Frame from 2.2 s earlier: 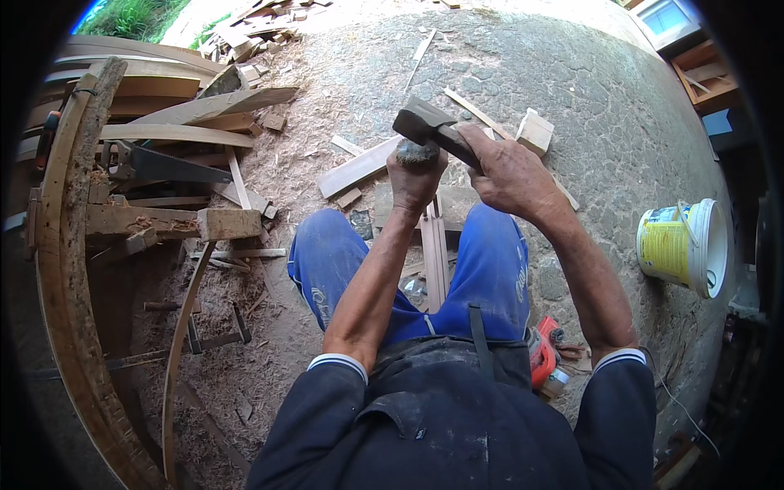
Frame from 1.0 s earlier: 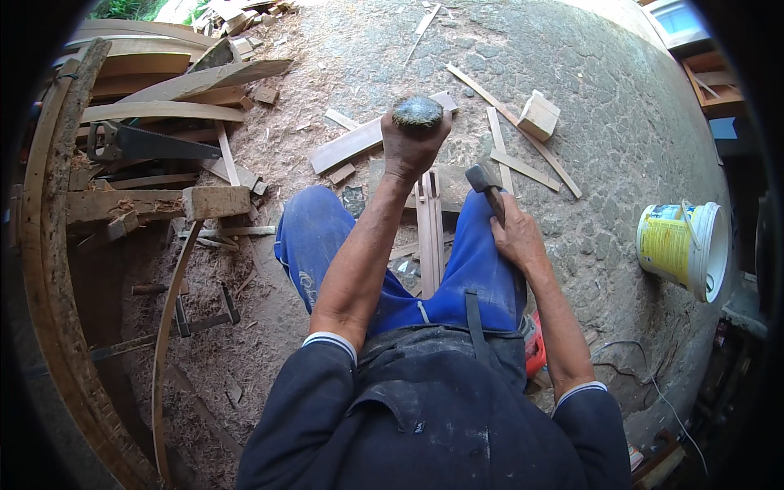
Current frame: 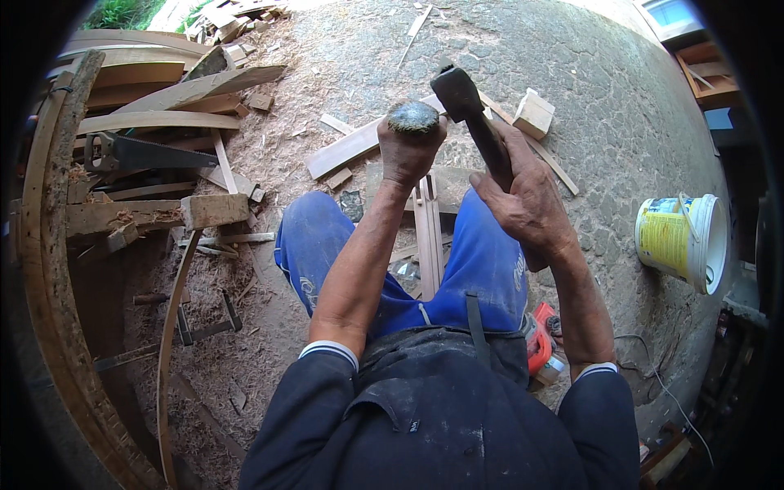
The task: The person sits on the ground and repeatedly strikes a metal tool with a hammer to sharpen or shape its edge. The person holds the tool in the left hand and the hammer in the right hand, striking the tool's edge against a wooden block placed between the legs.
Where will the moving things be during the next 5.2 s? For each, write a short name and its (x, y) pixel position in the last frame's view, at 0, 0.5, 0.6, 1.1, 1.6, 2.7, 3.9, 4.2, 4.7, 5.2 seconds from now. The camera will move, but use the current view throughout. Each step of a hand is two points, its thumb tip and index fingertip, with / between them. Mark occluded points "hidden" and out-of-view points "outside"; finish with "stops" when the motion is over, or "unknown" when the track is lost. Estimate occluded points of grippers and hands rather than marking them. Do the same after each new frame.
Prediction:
long chisel with frayed wooden handle: (414, 120) (406, 118) (405, 132) (403, 107) (400, 104) (399, 100) (403, 112) (408, 145) (423, 185) (372, 135)
hatchet-style hammer with wooden handle: (474, 120) (436, 78) (429, 115) (509, 34) (598, 142) (442, 16) (487, 164) (493, 199) (493, 196) (493, 191)
left hand: (442, 122)/(431, 124) (438, 120)/(427, 113) (435, 114)/(421, 98) (434, 113)/(426, 109) (426, 100)/(420, 108) (434, 111)/(428, 114) (431, 106)/(423, 113) (415, 89)/(411, 95) (433, 210)/(425, 167) (409, 131)/(397, 142)
right hand: (475, 175)/(484, 123) (469, 132)/(457, 79) (471, 147)/(458, 110) (477, 51)/(467, 5) outside (473, 75)/(467, 26) (499, 200)/(502, 168) (497, 224)/(506, 202) (497, 221)/(505, 202) (496, 217)/(505, 198)

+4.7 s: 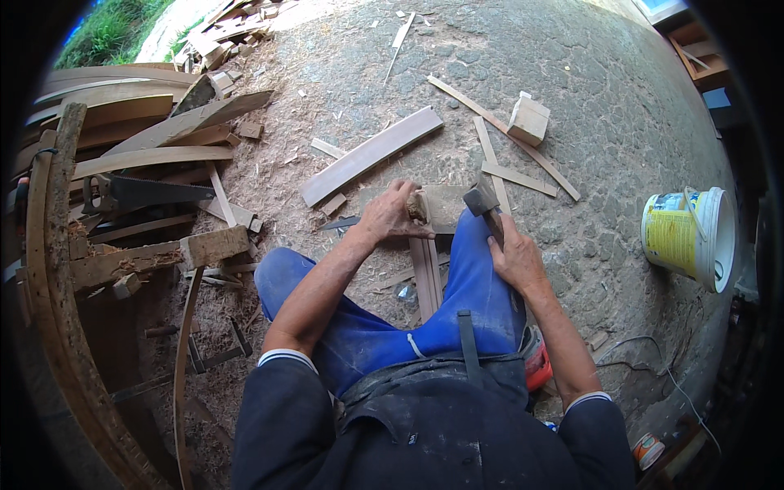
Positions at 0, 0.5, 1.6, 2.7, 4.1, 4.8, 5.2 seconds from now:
long chisel with frayed wooden handle: (416, 207) (356, 168) (388, 176) hidden (378, 172) (391, 151) (386, 155)
hatchet-style hammer with wooden handle: (489, 214) (489, 209) (495, 193) (427, 228) (494, 212) stops
left hand: (429, 232)/(417, 189) (393, 160)/(382, 171) (430, 168)/(418, 174) (436, 192)/(423, 175) (451, 156)/(415, 153) (426, 146)/(415, 154) (417, 144)/(409, 158)
right hand: (494, 240)/(501, 219) (493, 236)/(501, 215) (489, 240)/(498, 198) (460, 267)/(447, 223) (493, 245)/(505, 221) stops

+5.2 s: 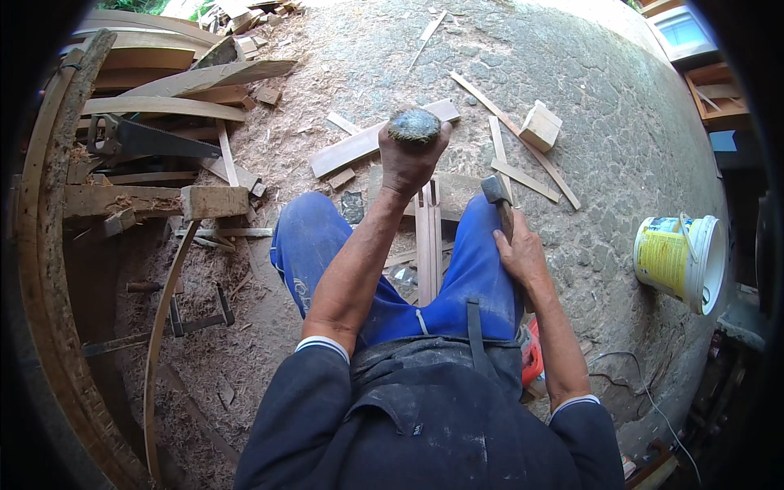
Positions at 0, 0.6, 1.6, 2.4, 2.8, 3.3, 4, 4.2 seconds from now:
long chisel with frayed wooden handle: (414, 127) (394, 125) (415, 122) (417, 119) (412, 119) (418, 125) (416, 119) (413, 137)
hatchet-style hammer with wooden handle: (501, 203) (505, 205) (510, 195) (482, 158) (475, 149) (478, 97) (549, 59) (446, 127)
left hand: (445, 121)/(435, 134) (433, 122)/(423, 129) (445, 122)/(435, 133) (447, 125)/(436, 125) (450, 129)/(447, 125) (447, 127)/(442, 120) (444, 126)/(438, 127) (453, 131)/(443, 118)
right hand: (497, 233)/(513, 210) (499, 233)/(515, 210) (505, 234)/(514, 201) (495, 212)/(498, 159) (495, 203)/(494, 149) (502, 167)/(501, 96) (515, 110)/(511, 41) (487, 164)/(471, 124)

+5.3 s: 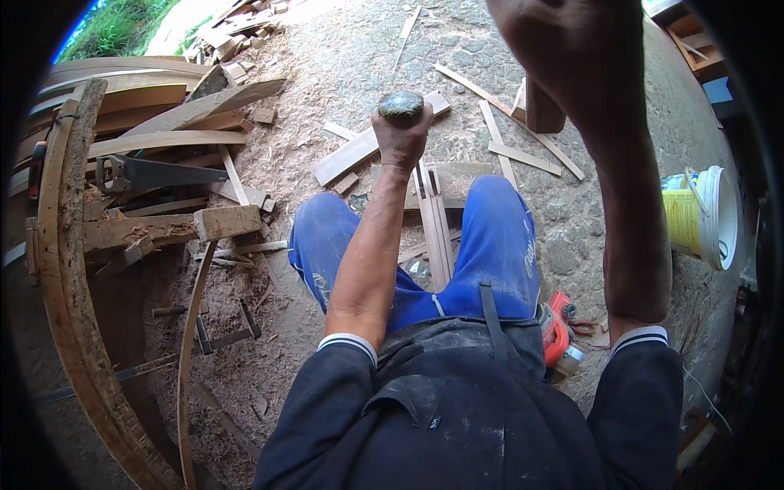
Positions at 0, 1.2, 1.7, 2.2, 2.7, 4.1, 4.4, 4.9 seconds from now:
long chisel with frayed wooden handle: (401, 107) (403, 109) (394, 97) (397, 111) (413, 152) (406, 113) stops
hatchet-style hammer with wooden handle: (544, 108) (544, 17) (601, 107) (430, 68) (488, 166) (493, 175) stops
left hand: (425, 113)/(420, 117) (424, 111)/(418, 112) (419, 102)/(414, 105) (431, 108)/(422, 109) (410, 92)/(409, 96) (443, 109)/(423, 115) (440, 106)/(427, 121) (446, 113)/(433, 119)
right hand: (481, 29)/outside outside outside (475, 122)/(453, 65) (502, 202)/(503, 167) (499, 203)/(506, 181) stops

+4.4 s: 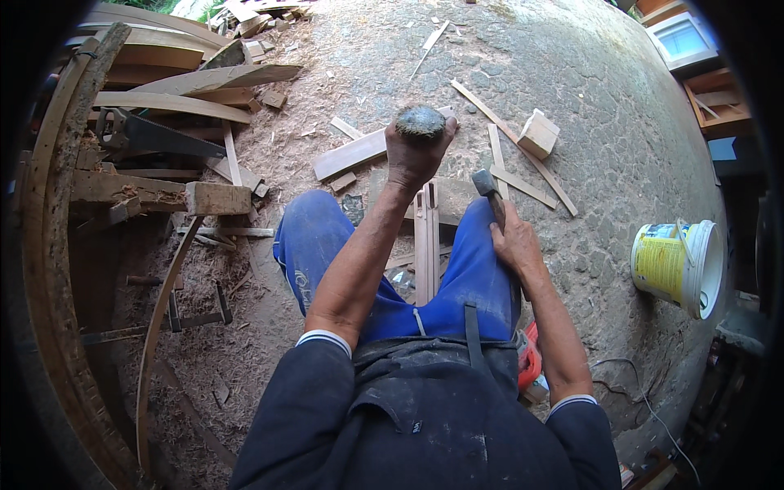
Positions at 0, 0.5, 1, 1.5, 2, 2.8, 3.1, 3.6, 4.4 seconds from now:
long chisel with frayed wooden handle: (420, 122) (425, 122) (428, 129) (390, 128) (416, 129) (411, 149) (402, 138) (418, 126) (412, 145)
hatchet-style hammer with wooden handle: (492, 196) (493, 196) (497, 196) (529, 171) (486, 144) (443, 139) (440, 134) (470, 67) (444, 139)
left hand: (456, 121)/(440, 134) (460, 129)/(445, 133) (456, 128)/(442, 135) (431, 126)/(422, 136) (445, 129)/(436, 134) (447, 130)/(437, 118) (432, 120)/(428, 111) (445, 127)/(436, 129) (445, 132)/(434, 121)
right hand: (493, 225)/(503, 207) (494, 225)/(504, 206) (496, 227)/(509, 204) (508, 207)/(514, 185) (484, 207)/(499, 153) (481, 181)/(473, 132) (473, 186)/(468, 131) (494, 152)/(498, 70) (487, 175)/(479, 136)

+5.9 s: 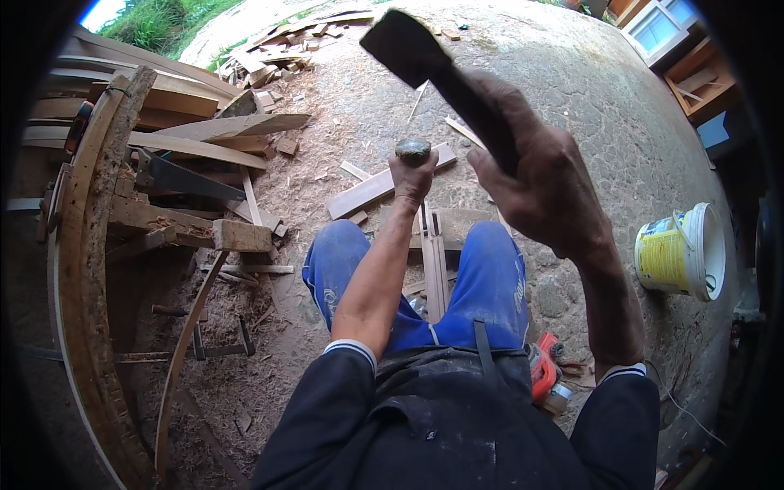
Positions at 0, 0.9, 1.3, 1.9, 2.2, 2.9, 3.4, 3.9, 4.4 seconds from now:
long chisel with frayed wooden handle: (413, 151) (427, 225) (421, 191) (418, 193) (409, 192) (414, 160) stops
hatchet-style hammer with wooden handle: (443, 80) (439, 168) (493, 221) (486, 226) (486, 222) (486, 216) (486, 217) (488, 217) (499, 198)
left hand: (440, 159)/(433, 161) (440, 173)/(432, 171) (425, 138)/(425, 141) (421, 138)/(420, 147) (442, 135)/(432, 144) (442, 152)/(435, 164) (441, 156)/(432, 163) (436, 157)/(432, 172) (441, 164)/(433, 169)
right hand: (484, 153)/(478, 80) (476, 178)/(470, 145) (498, 251)/(503, 221) (490, 255)/(498, 230) (490, 252)/(498, 229) (493, 248)/(500, 230) (492, 247)/(500, 229) (493, 249)/(502, 231) (489, 234)/(497, 211)

